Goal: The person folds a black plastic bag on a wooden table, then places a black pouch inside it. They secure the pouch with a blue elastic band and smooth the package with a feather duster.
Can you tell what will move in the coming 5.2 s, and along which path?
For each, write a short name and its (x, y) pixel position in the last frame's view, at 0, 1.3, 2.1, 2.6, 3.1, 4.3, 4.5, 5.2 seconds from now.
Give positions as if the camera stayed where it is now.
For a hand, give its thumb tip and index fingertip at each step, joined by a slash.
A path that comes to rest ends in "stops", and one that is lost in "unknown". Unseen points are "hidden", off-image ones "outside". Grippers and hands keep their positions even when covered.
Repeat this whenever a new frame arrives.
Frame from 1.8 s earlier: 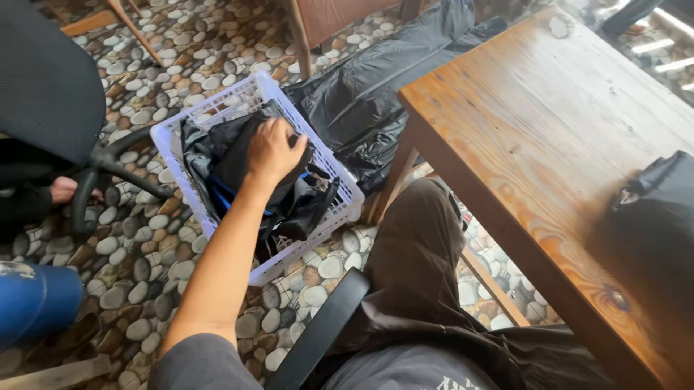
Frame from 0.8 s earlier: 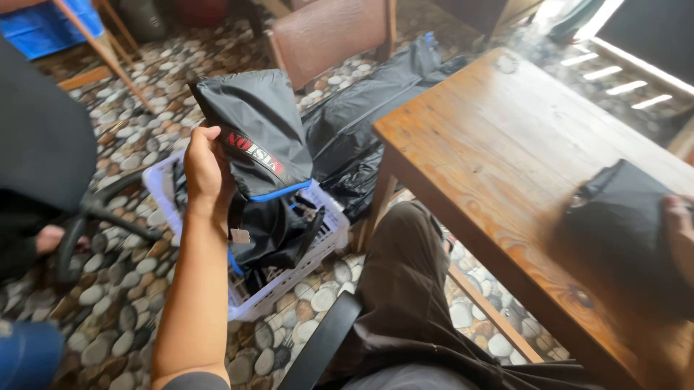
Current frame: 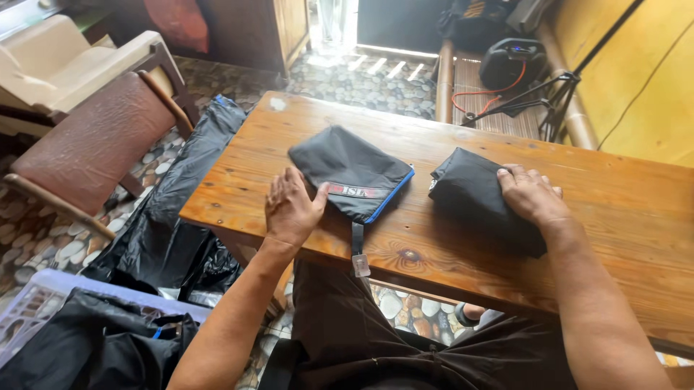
black pouch with blue zipper: (349, 171) (325, 168) (347, 132) (340, 111) (349, 92) (400, 94) (392, 94) (405, 119)
folded black plastic bundle: (483, 200) (478, 203) (451, 181) (450, 185) (455, 194) (433, 206) (428, 206) (435, 217)
left hand: (327, 185)/(301, 182) (375, 142)/(370, 145) (394, 122)/(390, 105) (412, 109)/(407, 99) (422, 118)/(419, 115) (421, 156)/(394, 138) (417, 154)/(391, 137) (423, 176)/(395, 151)
right hand: (501, 170)/(506, 166) (477, 178)/(498, 162) (445, 173)/(464, 133) (436, 176)/(441, 127) (438, 175)/(439, 129) (436, 205)/(456, 152) (433, 224)/(444, 190) (450, 199)/(468, 171)

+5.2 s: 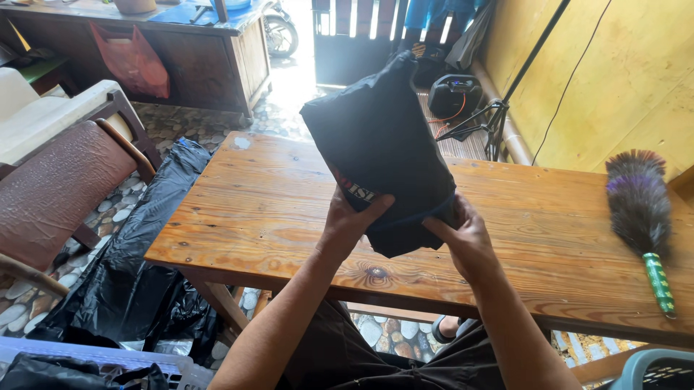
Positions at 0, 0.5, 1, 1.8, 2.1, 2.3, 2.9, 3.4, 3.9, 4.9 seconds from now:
black pouch with blue zipper: (377, 152) (397, 170) (382, 170) (388, 189) (441, 217) (437, 222) (444, 225) (448, 228) (450, 231) (440, 230)
folded black plastic bundle: (408, 236) (405, 244) (406, 240) (441, 170) (448, 183) (440, 190) (454, 198) (457, 199) (459, 199) (461, 191)
left hand: (396, 200)/(370, 180) (409, 224)/(380, 197) (401, 212)/(376, 203) (447, 227)/(457, 235) (433, 204)/(421, 162) (443, 196)/(446, 171) (440, 187)/(431, 193) (439, 191)/(433, 183) (455, 202)/(436, 196) (455, 205)/(432, 200)
right hand: (422, 222)/(436, 196) (425, 225)/(434, 212) (418, 213)/(423, 199) (420, 186)/(431, 157) (462, 203)/(451, 172) (457, 213)/(447, 175) (476, 212)/(463, 186) (479, 201)/(481, 190) (476, 200)/(476, 192) (465, 226)/(482, 188)

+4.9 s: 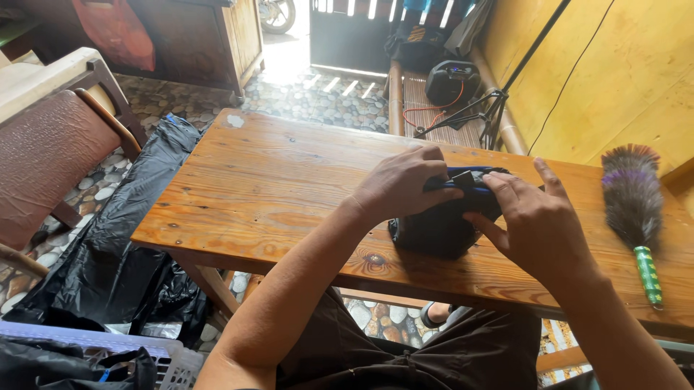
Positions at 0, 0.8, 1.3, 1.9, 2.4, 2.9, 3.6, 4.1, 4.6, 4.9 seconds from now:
left hand: (460, 194)/(436, 188) (458, 195)/(443, 183) (457, 191)/(443, 180) (457, 194)/(450, 174) (443, 196)/(439, 170) (445, 191)/(429, 186) (440, 190)/(427, 186) (436, 181)/(430, 147) (437, 173)/(434, 164) (442, 185)/(438, 166)
right hand: (468, 216)/(488, 177) (479, 198)/(486, 195) (477, 198)/(466, 178) (467, 198)/(467, 193) (463, 195)/(465, 192) (456, 192)/(463, 194) (454, 186)/(452, 177) stops

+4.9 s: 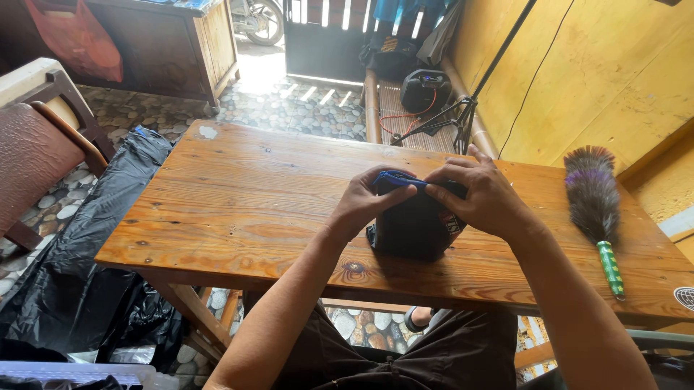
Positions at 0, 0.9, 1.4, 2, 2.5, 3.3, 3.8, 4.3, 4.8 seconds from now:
black pouch with blue zipper: (415, 220) (432, 212) (426, 190) (416, 193) (414, 219) (406, 230) (392, 234) stops
left hand: (416, 192)/(411, 173) (407, 237)/(396, 188) (349, 198)/(381, 187) (353, 178)/(376, 196) (427, 209)/(418, 177) (422, 196)/(422, 186) (409, 194)/(407, 190) (407, 196)/(406, 191) (404, 199)/(404, 194)
right hand: (427, 189)/(425, 184) (453, 182)/(450, 172) (474, 159)/(473, 153) (459, 165)/(459, 161) (443, 191)/(445, 182) (430, 202)/(433, 190) (388, 179)/(400, 169) (360, 184)/(362, 176) (373, 175)/(366, 167)

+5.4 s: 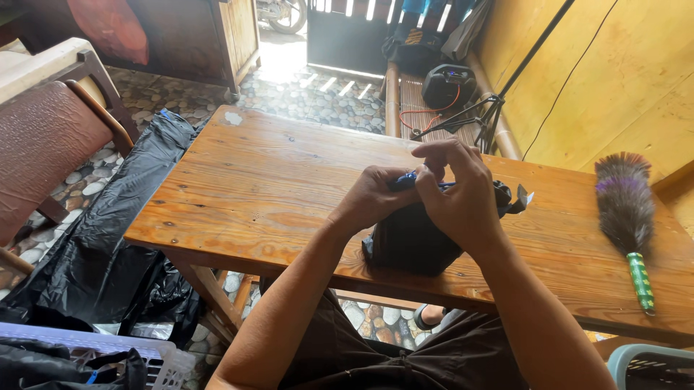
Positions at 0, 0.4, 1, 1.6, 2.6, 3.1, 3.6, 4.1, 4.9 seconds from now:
left hand: (427, 196)/(426, 190) (424, 193)/(422, 191) (437, 192)/(437, 177) (433, 193)/(433, 178) (436, 205)/(434, 177) (427, 195)/(430, 183) (420, 193)/(426, 183) (419, 194)/(426, 182) (412, 188)/(421, 173)
right hand: (425, 165)/(415, 151) (431, 170)/(424, 151) (442, 192)/(444, 178) (442, 210)/(452, 198) (444, 203)/(443, 189) (443, 200)/(442, 188) (413, 185)/(415, 179) (410, 186)/(407, 175) (454, 192)/(456, 175)

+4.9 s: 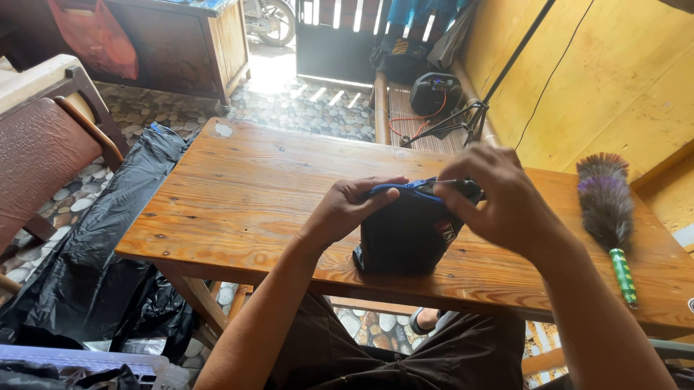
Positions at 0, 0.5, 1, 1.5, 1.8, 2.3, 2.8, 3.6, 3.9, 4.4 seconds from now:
black pouch with blue zipper: (407, 227) (408, 230) (415, 238) (413, 239) (414, 238) (416, 242) stops
left hand: (398, 194)/(405, 179) (401, 196)/(409, 182) (431, 224)/(436, 196) (430, 218)/(425, 210) (430, 221)/(424, 210) (440, 220)/(433, 210) (439, 219)/(436, 212) (438, 220)/(436, 214) (437, 223)/(434, 216) (434, 225)/(441, 191)
right hand: (437, 196)/(438, 180) (436, 218)/(443, 203) (433, 226)/(436, 211) (440, 224)/(441, 207) (444, 228)/(445, 203) (448, 227)/(453, 212) (462, 223)/(454, 216) (455, 227)/(460, 220) (457, 226)/(458, 206) (454, 221)/(450, 208)

